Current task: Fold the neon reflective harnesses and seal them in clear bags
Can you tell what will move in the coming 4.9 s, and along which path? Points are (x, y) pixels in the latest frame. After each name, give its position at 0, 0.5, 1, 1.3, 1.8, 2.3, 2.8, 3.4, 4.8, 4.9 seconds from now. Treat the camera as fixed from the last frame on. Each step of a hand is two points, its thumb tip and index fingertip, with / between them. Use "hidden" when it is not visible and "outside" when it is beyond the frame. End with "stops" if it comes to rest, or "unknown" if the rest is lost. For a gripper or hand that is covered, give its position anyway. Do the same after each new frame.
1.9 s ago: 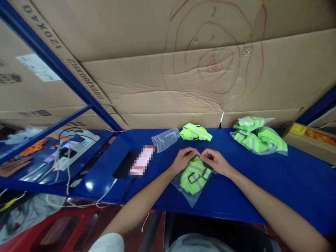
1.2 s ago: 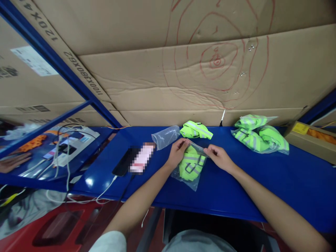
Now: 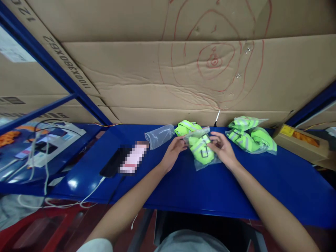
neon harness packed in clear bag: (202, 149) (228, 131) stops
neon reflective harness with black buckle: (187, 128) (195, 132) (191, 139) (195, 142) (193, 146) (190, 145) (203, 146) (192, 152) (204, 154) (204, 154)
left hand: (185, 142)/(185, 139) (191, 142)/(192, 125) (188, 135)/(191, 136) (189, 138)/(189, 135) (185, 134)/(183, 136) (178, 137)/(171, 127) (184, 138)/(184, 123) (196, 157)/(192, 139) (203, 151)/(206, 137) (206, 145)/(206, 139)
right hand: (207, 143)/(211, 134) (213, 142)/(213, 131) (195, 143)/(201, 133) (198, 144)/(203, 137) (203, 140)/(204, 135) (196, 151)/(198, 140) (210, 138)/(211, 134) (198, 153)/(194, 142) (221, 138)/(217, 141) (218, 139)/(216, 143)

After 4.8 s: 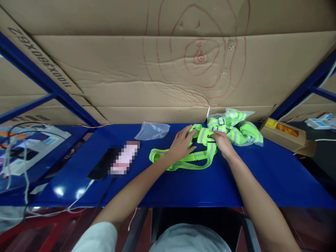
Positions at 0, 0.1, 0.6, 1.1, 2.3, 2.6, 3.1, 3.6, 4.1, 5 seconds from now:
neon reflective harness with black buckle: (193, 149) (193, 150) (185, 153) (185, 156) (189, 155) (193, 161) (196, 154) (196, 160) (201, 161) (200, 157)
left hand: (194, 147)/(197, 133) (196, 141)/(196, 135) (191, 137)/(189, 135) (190, 153)/(190, 145) (107, 113)/(94, 100) (98, 112)/(94, 104) (105, 124)/(102, 127) (131, 134)/(129, 127) (189, 150)/(195, 143) (195, 155)/(191, 124)
right hand: (211, 134)/(207, 137) (208, 134)/(207, 139) (193, 149)/(190, 135) (192, 151)/(189, 134) (309, 143)/(303, 141) unknown

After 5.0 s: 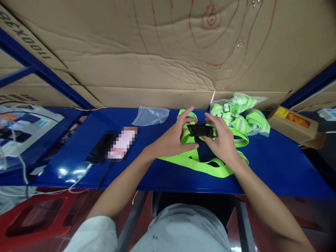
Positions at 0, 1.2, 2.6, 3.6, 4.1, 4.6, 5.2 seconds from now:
neon reflective harness with black buckle: (202, 146) (190, 149) (192, 151) (181, 147) (181, 151) (186, 152) (189, 156)
left hand: (197, 143)/(194, 108) (189, 149)/(193, 124) (198, 141)/(193, 128) (184, 135)/(190, 129) (186, 142)/(197, 137) (191, 135)/(199, 135) (197, 143)/(204, 142)
right hand: (203, 134)/(202, 115) (194, 143)/(192, 130) (191, 136)/(192, 134) (178, 121)/(178, 114) (197, 130)/(180, 124) (200, 135)/(196, 117) (193, 144)/(192, 141)

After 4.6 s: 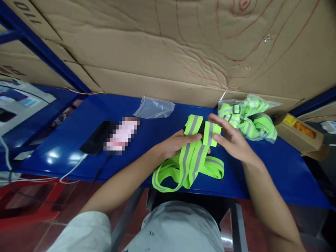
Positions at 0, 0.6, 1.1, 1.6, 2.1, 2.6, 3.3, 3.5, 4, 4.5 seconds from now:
neon reflective harness with black buckle: (194, 153) (197, 158) (210, 150) (215, 151) (211, 137) (213, 141) (202, 143) (192, 157) (191, 157) (196, 156)
left hand: (203, 136)/(209, 136) (208, 145)/(213, 144) (211, 171)/(219, 168) (205, 173)/(208, 171) (181, 160)/(184, 150) (184, 166)/(183, 150) (217, 139)/(216, 139) (208, 136)/(209, 144) (206, 138)/(208, 144) (201, 148)/(206, 144)
right hand: (212, 136)/(209, 116) (203, 145)/(201, 141) unknown

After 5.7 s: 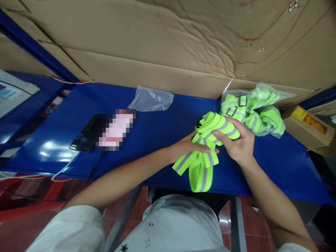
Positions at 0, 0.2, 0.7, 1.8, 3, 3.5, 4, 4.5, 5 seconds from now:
neon reflective harness with black buckle: (206, 143) (205, 147) (203, 137) (200, 130) (201, 133) (214, 126) (229, 117) (221, 135) (224, 136)
empty clear plastic bag: (151, 99) (151, 99) (151, 99) (151, 99) (151, 99) (151, 99) (167, 126) (182, 132) (173, 133)
left hand: (215, 151)/(215, 140) (211, 147)/(213, 140) (207, 144)/(205, 128) (203, 123)/(207, 118) (206, 133)/(205, 115) (191, 112)/(187, 93) (161, 106)/(164, 109) (195, 131)/(195, 126) (210, 133)/(211, 113)
right hand: (212, 133)/(216, 121) (212, 141)/(208, 129) (217, 136)/(218, 110) (201, 139)/(209, 114) (202, 135)/(204, 120) (215, 124)/(219, 113) (233, 117)/(233, 104) (221, 137)/(216, 121) (226, 137)/(219, 119)

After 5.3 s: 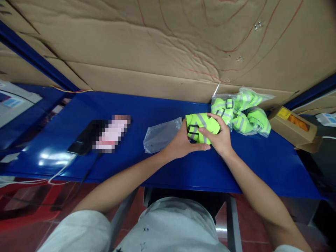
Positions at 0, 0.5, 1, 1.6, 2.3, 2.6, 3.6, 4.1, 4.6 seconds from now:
neon reflective harness with black buckle: (202, 129) (200, 135) (197, 138) (197, 137) (208, 133) (208, 134) (205, 141) (202, 144) (202, 141)
empty clear plastic bag: (162, 135) (162, 135) (162, 135) (162, 135) (173, 131) (172, 131) (170, 133) (172, 135) (174, 135)
left hand: (211, 146)/(199, 120) (203, 145)/(199, 129) (199, 148)/(195, 132) (195, 143)/(191, 124) (195, 155)/(197, 123) (192, 153)/(194, 121) (192, 150)/(196, 121) (192, 154)/(200, 125) (189, 153)/(199, 125)
right hand: (197, 129)/(204, 117) (199, 137)/(199, 115) (193, 148)/(191, 123) (192, 143)/(190, 125) (205, 131)/(203, 117) (205, 131)/(201, 119) (200, 139)/(196, 127) (197, 141)/(195, 129) (196, 139)/(198, 128)

